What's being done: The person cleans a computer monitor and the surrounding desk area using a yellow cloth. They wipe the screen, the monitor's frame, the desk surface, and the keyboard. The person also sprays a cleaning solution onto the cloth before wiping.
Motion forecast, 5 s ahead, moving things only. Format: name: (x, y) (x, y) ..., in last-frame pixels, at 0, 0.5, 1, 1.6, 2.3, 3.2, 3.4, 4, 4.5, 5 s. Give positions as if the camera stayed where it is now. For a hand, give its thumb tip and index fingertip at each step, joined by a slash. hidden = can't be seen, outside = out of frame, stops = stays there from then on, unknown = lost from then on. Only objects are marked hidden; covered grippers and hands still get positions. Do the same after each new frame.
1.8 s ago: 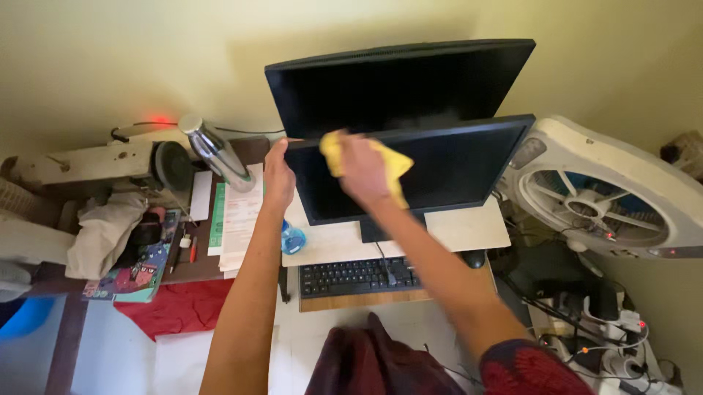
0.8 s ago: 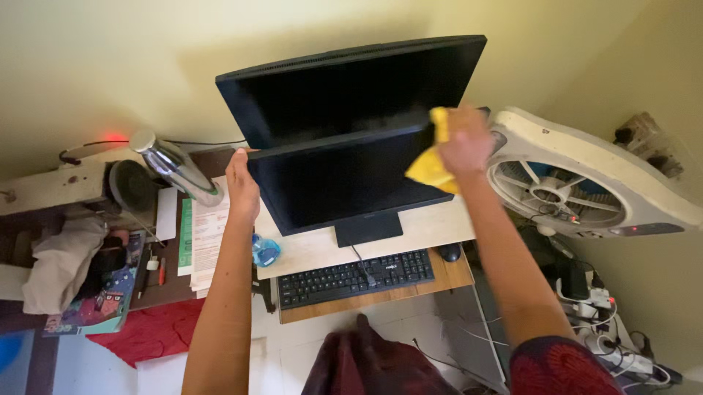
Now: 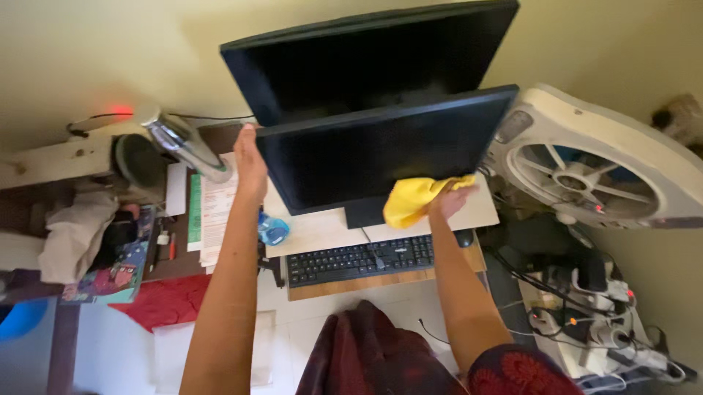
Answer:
yellow cloth: (417, 197) (295, 232) (356, 167) (425, 217) (405, 218) (356, 234) (367, 247) (387, 299) (394, 276) (383, 257)
black cable with plug: (375, 253) (375, 253) (375, 253) (375, 253) (370, 251) (368, 281) (359, 218) (373, 262) (370, 258) (349, 237)
left hand: (246, 127)/(261, 130) (250, 126)/(261, 122) (250, 131)/(257, 125) (249, 131)/(248, 126) (361, 234)/(355, 234) (360, 252)/(364, 257) (339, 237)/(347, 247) (359, 220)/(367, 227) (368, 246)/(373, 248) (360, 249)/(367, 247)
right hand: (444, 179)/(468, 176) (329, 220)/(346, 203) (357, 157)/(353, 145) (402, 226)/(393, 216) (373, 221)/(356, 203) (350, 221)/(349, 212) (361, 229)/(358, 225) (387, 278)/(378, 277) (400, 262)/(391, 256) (374, 268)/(374, 255)

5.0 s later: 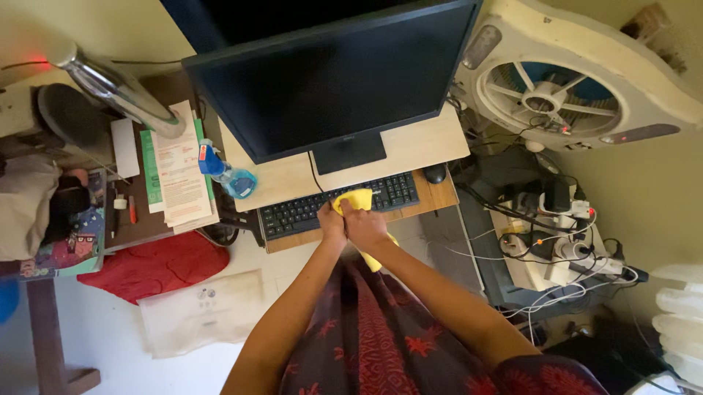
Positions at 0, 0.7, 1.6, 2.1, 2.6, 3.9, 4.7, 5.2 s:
yellow cloth: (358, 208) (375, 211) (386, 219) (371, 180) (338, 161) (268, 185) (294, 186) (404, 166)
blue spray bottle: (227, 174) (227, 174) (227, 174) (227, 174) (227, 182) (112, 212) stops
black cable with plug: (322, 192) (322, 186) (331, 149) (336, 129) hidden hidden hidden hidden
left hand: (335, 203)/(342, 201) (309, 170)/(318, 175) (283, 147)/(292, 141) (302, 178)/(313, 170) (246, 181)/(219, 177) (182, 228)/(166, 235) (243, 193)/(236, 166) (269, 223)/(269, 213)
right hand: (350, 220)/(349, 207) (384, 199)/(393, 187) (388, 192)/(396, 186) (376, 172)/(377, 163) (333, 179)/(334, 164) (264, 187)/(247, 185) (272, 191)/(261, 179) (379, 186)/(373, 169)

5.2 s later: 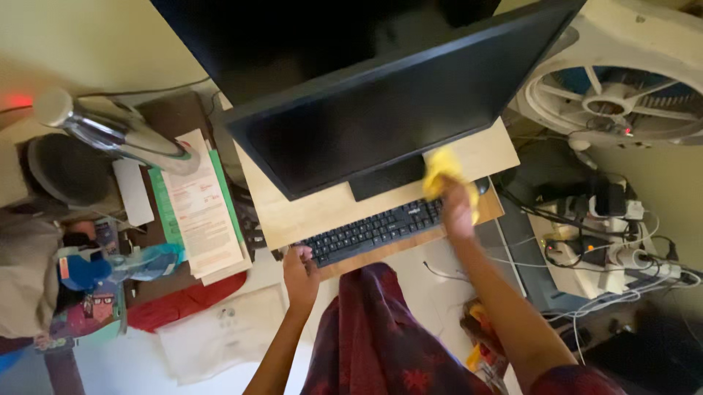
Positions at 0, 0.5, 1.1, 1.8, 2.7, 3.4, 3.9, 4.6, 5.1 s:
yellow cloth: (448, 179) (395, 181) (404, 177) (455, 162) (450, 158) (490, 134) (442, 168) (498, 116) (501, 120)
left hand: (308, 260)/(307, 249) (342, 195)/(333, 180) (357, 185)/(337, 167) (370, 160)/(351, 152) (362, 155)/(334, 145) (356, 154)/(331, 140) (358, 158)/(346, 147) stops
right hand: (421, 203)/(413, 185) (373, 193)/(363, 178) (381, 189)/(367, 179) (428, 169)/(416, 152) (414, 157)/(415, 151) (464, 139)/(458, 126) (432, 176)/(429, 157) (481, 120)/(480, 104) (483, 107)/(479, 95)

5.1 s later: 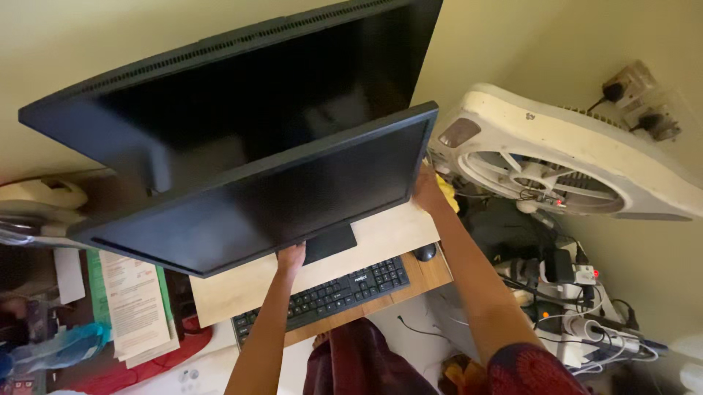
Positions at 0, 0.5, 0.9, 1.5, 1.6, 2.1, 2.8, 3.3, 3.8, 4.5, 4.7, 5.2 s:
yellow cloth: (444, 191) (441, 194) (436, 228) (340, 259) (346, 259) (328, 262) (367, 259) (272, 286) (237, 266) (210, 240) (211, 202) (209, 199)
left hand: (307, 231)/(294, 215) (309, 233)/(302, 223) (307, 233)/(297, 220) (219, 308)/(204, 296) (195, 307)/(172, 297) (126, 216)/(130, 220) (121, 209)/(123, 199) (111, 294)/(142, 286) (154, 306)/(159, 296) (212, 241)/(200, 221) (218, 212)/(212, 193) (208, 200)/(199, 190)
right hand: (426, 179)/(421, 167) (427, 190)/(435, 177) (399, 219)/(402, 216) (316, 271)/(318, 254) (311, 256)/(322, 240) (280, 259)/(281, 245) (339, 247)/(349, 229) (244, 308)/(238, 293) (221, 276)/(213, 257) (273, 324)/(274, 292) (299, 299)/(306, 276) (313, 302)/(314, 283)

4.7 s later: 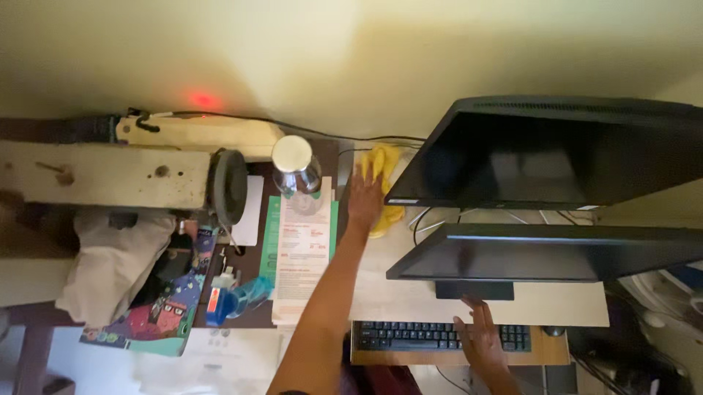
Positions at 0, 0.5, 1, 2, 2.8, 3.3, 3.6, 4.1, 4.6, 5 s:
yellow cloth: (380, 184) (362, 175) (373, 182) (396, 303) (339, 268) (430, 333) (516, 376) (552, 324) (490, 266) (509, 262)
left hand: (384, 197)/(383, 176) (363, 175)/(356, 162) (369, 177)/(368, 167) (395, 309)/(392, 299) (350, 271)/(341, 266) (434, 327)/(427, 319) (522, 385)/(522, 369) (405, 311)/(410, 291) (399, 301)/(407, 268) (430, 269)/(418, 241)
right hand: (456, 319)/(464, 300) (463, 326)/(468, 308) (475, 338)/(477, 319) (489, 365)/(490, 345) (515, 380)/(514, 357) (510, 387)/(507, 363) outside/(542, 382) (550, 347)/(558, 338) (489, 275)/(494, 259) (505, 275)/(512, 256)

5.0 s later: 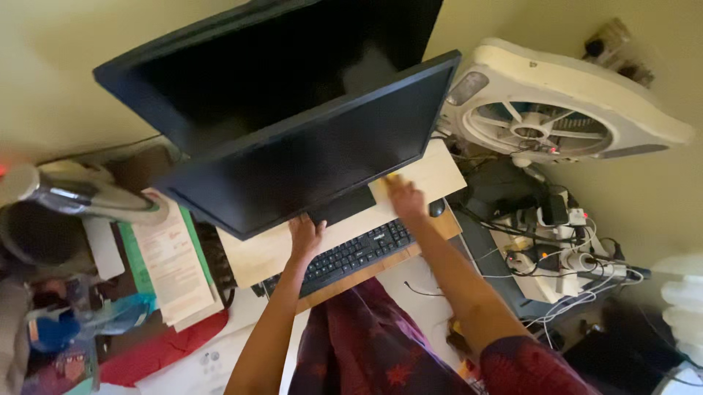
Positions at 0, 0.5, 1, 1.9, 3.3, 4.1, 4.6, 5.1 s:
yellow cloth: (393, 182) (432, 155) (428, 125) (409, 118) (484, 181) (468, 249) (493, 243) (411, 257)
left hand: (326, 222)/(305, 205) (327, 225)/(302, 207) (324, 226)/(301, 210) (321, 229)/(295, 214) (228, 234)/(221, 239) (452, 260)/(436, 227) (387, 288)/(387, 272) (358, 254)/(362, 262)
right hand: (397, 195)/(391, 176) (425, 173)/(431, 157) (422, 150)/(426, 138) (406, 135)/(408, 119) (482, 168)/(486, 166) (455, 249)/(444, 229) (506, 224)/(500, 214) (460, 258)/(456, 241)

